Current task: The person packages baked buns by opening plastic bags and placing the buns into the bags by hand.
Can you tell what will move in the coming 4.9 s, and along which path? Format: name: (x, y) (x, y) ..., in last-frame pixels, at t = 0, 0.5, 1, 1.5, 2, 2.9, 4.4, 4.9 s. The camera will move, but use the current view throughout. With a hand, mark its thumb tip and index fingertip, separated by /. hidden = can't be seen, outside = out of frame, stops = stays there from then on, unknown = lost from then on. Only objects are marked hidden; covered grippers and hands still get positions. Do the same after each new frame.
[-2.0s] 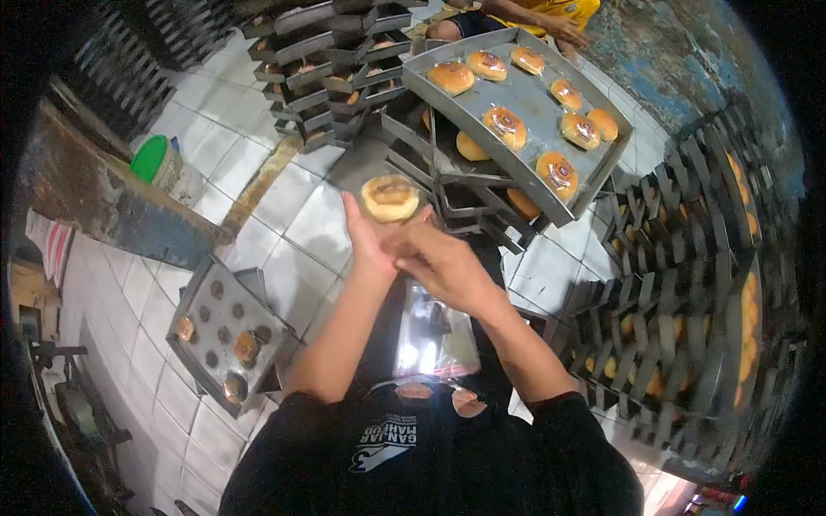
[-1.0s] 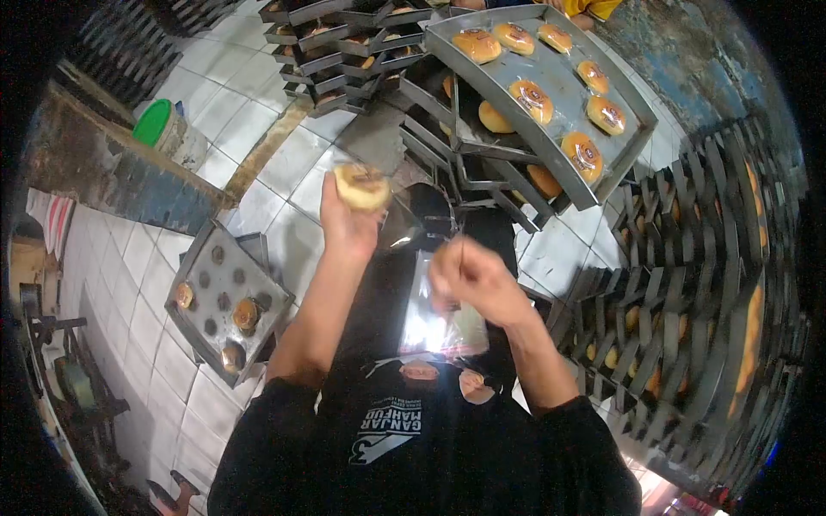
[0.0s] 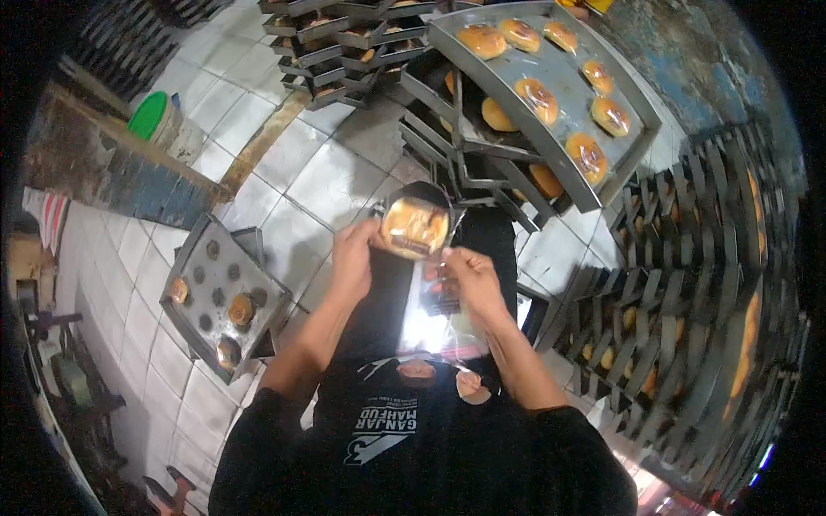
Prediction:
golden baked bun: (416, 226) (579, 68) (579, 68) (579, 68) (579, 68) (579, 68) hidden hidden
golden baked bun: hidden hidden hidden (597, 149) (616, 155) (434, 212) (403, 180) (435, 219)
clear printed plastic bag: (416, 228) (579, 68) (579, 68) (579, 68) (579, 68) (579, 68) hidden hidden
clear printed plastic bag: hidden (442, 290) (436, 231) (421, 228) (418, 218) (422, 195) (408, 200) (434, 212)
left hand: (372, 225)/(383, 234) (426, 295)/(437, 272) (431, 254)/(431, 263) (423, 232)/(424, 248) (436, 232)/(436, 247) (420, 177)/(448, 184) (369, 155)/(404, 153) (411, 192)/(423, 201)
right hand: (446, 250)/(440, 268) (480, 284)/(493, 250) (658, 184)/(666, 182) (615, 133)/(619, 125) (627, 160)/(630, 160) (428, 242)/(446, 212) (417, 285)/(441, 281) (471, 199)/(469, 194)

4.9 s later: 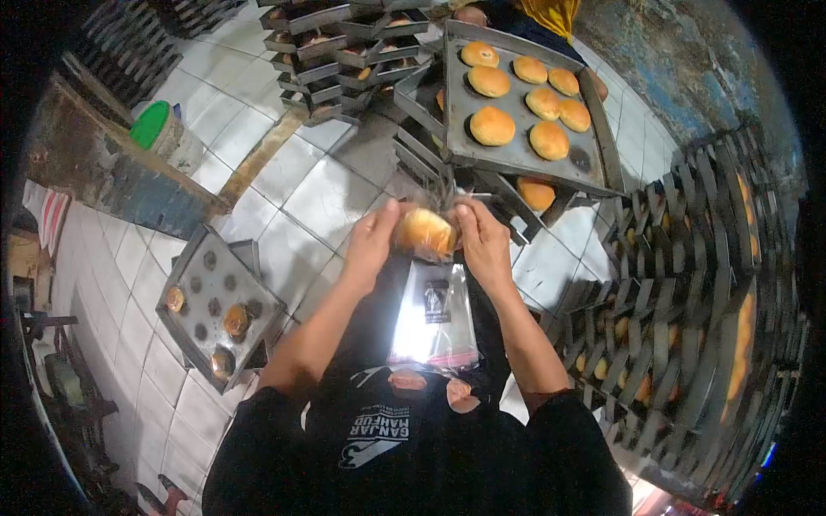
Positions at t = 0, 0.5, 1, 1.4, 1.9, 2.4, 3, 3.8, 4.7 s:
golden baked bun: (425, 232) (411, 223) (585, 159) (590, 164) stops
golden baked bun: (492, 126) (492, 126) (492, 126) (492, 126) (478, 138) (518, 159) (446, 226) (399, 187) (423, 255)
clear printed plastic bag: (425, 226) (413, 223) (583, 163) (590, 164) stops
clear printed plastic bag: hidden hidden hidden (427, 299) (384, 226) (381, 199) (426, 184) (400, 198) (425, 234)
left hand: (400, 204)/(412, 213) (371, 219)/(376, 229) (443, 267)/(448, 235) (443, 297)/(433, 250) (349, 229)/(363, 239) (374, 195)/(388, 202) (428, 184)/(451, 190) (355, 181)/(404, 172) (382, 182)/(393, 203)
right hand: (457, 211)/(456, 207) (455, 229)/(456, 250) (588, 214)/(607, 199) (482, 300)/(486, 293) (473, 124)/(493, 113) (539, 160)/(525, 142) (461, 250)/(466, 229) (408, 252)/(407, 241) (448, 199)/(455, 215)

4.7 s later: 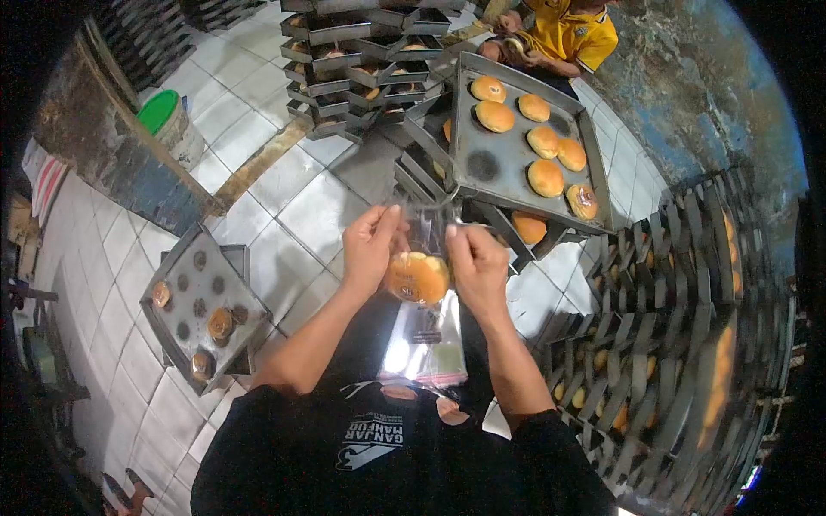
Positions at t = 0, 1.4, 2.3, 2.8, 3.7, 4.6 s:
golden baked bun: (418, 277) (205, 265) stops
bun in printed wrapper: (161, 294) (161, 294) (192, 256) (305, 186) (484, 159) (484, 159)
clear printed plastic bag: (419, 258) (205, 265) stops
clear printed plastic bag: hidden hidden hidden hidden (432, 336) (417, 215)
left hand: (392, 204)/(400, 226) (196, 293)/(188, 294) (203, 278)/(201, 271) (258, 177)/(272, 168) (400, 335)/(418, 325) (400, 219)/(410, 227)
right hand: (455, 227)/(458, 243) (409, 254)/(412, 239) (471, 271)/(474, 262) (470, 281)/(472, 274) (470, 334)/(479, 311) (529, 181)/(549, 165)

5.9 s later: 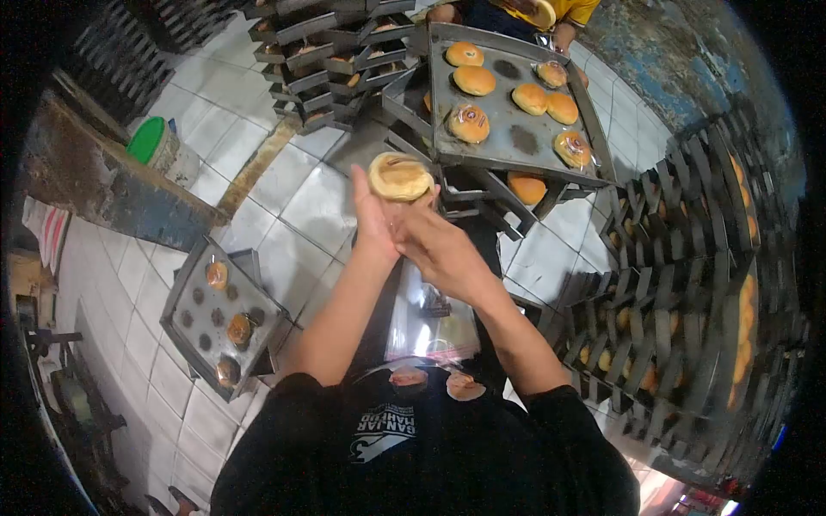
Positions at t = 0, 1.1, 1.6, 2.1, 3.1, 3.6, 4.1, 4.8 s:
golden baked bun: (400, 177) (414, 234) (415, 239) (526, 131) stops
golden baked bun: (474, 80) (474, 80) (474, 80) (474, 80) (462, 74) (426, 220) (385, 191) (387, 197)
clear printed plastic bag: (401, 191) (413, 225) (415, 239) (526, 131) stops
clear printed plastic bag: hidden hidden hidden (439, 304) (352, 193) (414, 182) (387, 195) (387, 208)
left hand: (365, 163)/(408, 160) (385, 189)/(400, 198) (375, 229)/(383, 229) (412, 304)/(427, 281) (339, 197)/(352, 201) (397, 178)/(426, 184) (365, 176)/(391, 169) (343, 182)/(379, 178)
right hand: (401, 244)/(402, 233) (433, 198)/(440, 210) (441, 253)/(429, 260) (468, 297)/(482, 263) (454, 78)/(468, 70) (438, 234)/(439, 219) (403, 232)/(388, 192) (381, 263)/(400, 266)

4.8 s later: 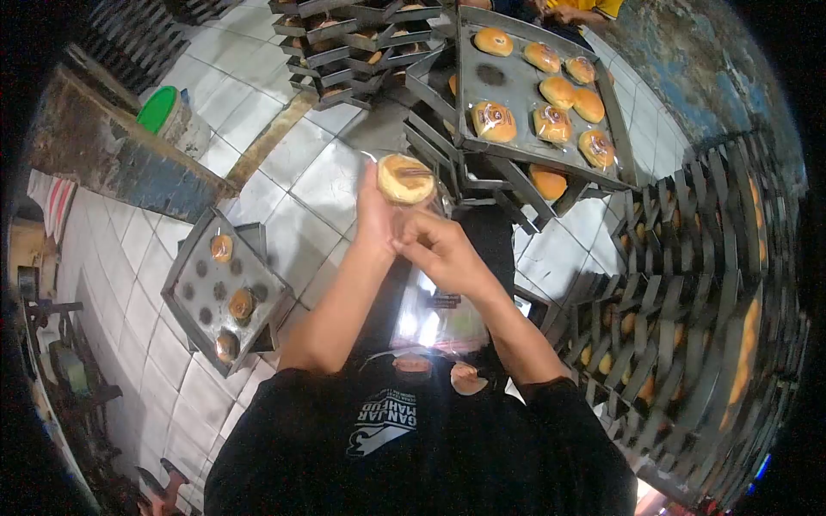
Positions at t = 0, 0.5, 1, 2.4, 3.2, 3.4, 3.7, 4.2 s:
golden baked bun: (405, 179) (367, 174) (392, 179) (426, 198) (500, 69) stops
clear printed plastic bag: (405, 191) (374, 187) (394, 190) (426, 198) (500, 69) stops
clear printed plastic bag: hidden hidden hidden hidden (442, 293) (450, 277) (439, 211) (425, 192)
left hand: (362, 160)/(399, 159) (344, 163)/(370, 155) (362, 162)/(392, 156) (379, 164)/(382, 181) (424, 291)/(434, 273) (441, 279)/(448, 256) (425, 221)/(424, 231) (408, 195)/(422, 200)
right hand: (397, 248)/(417, 253) (427, 307)/(448, 296) (423, 239)/(437, 234) (469, 166)/(471, 193) (459, 284)/(467, 249) (489, 273)/(491, 267) (562, 68)/(569, 72) (550, 89)/(563, 78)

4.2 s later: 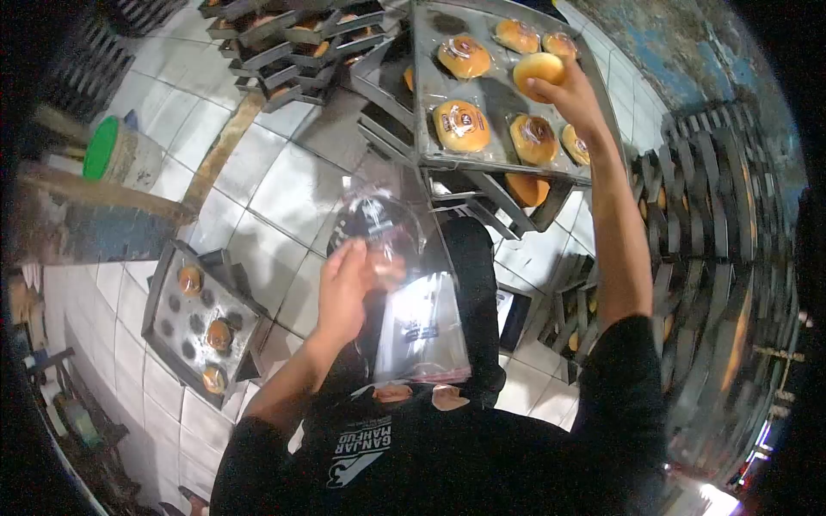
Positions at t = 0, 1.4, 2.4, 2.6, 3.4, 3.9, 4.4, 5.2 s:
golden baked bun: (537, 75) (379, 210) (381, 273) (383, 278) (391, 295) (381, 303) (385, 309) (380, 267)
clear printed plastic bag: (383, 232) (382, 227) (381, 260) (382, 265) (388, 278) (385, 282) (388, 289) (380, 265)
left hand: (363, 241)/(381, 240) (326, 194)/(382, 184) (350, 229)/(368, 226) (356, 232)/(365, 222) (323, 222)/(345, 240) (323, 225)/(344, 240) (337, 234)/(353, 247) (336, 266)/(344, 276)
right hand: (531, 81)/(545, 65) (374, 368)/(382, 363) (414, 234)/(419, 223) (404, 242)/(410, 234) (423, 234)/(426, 240) (437, 237)/(443, 258) (437, 244)/(439, 245) (425, 273)/(428, 290)

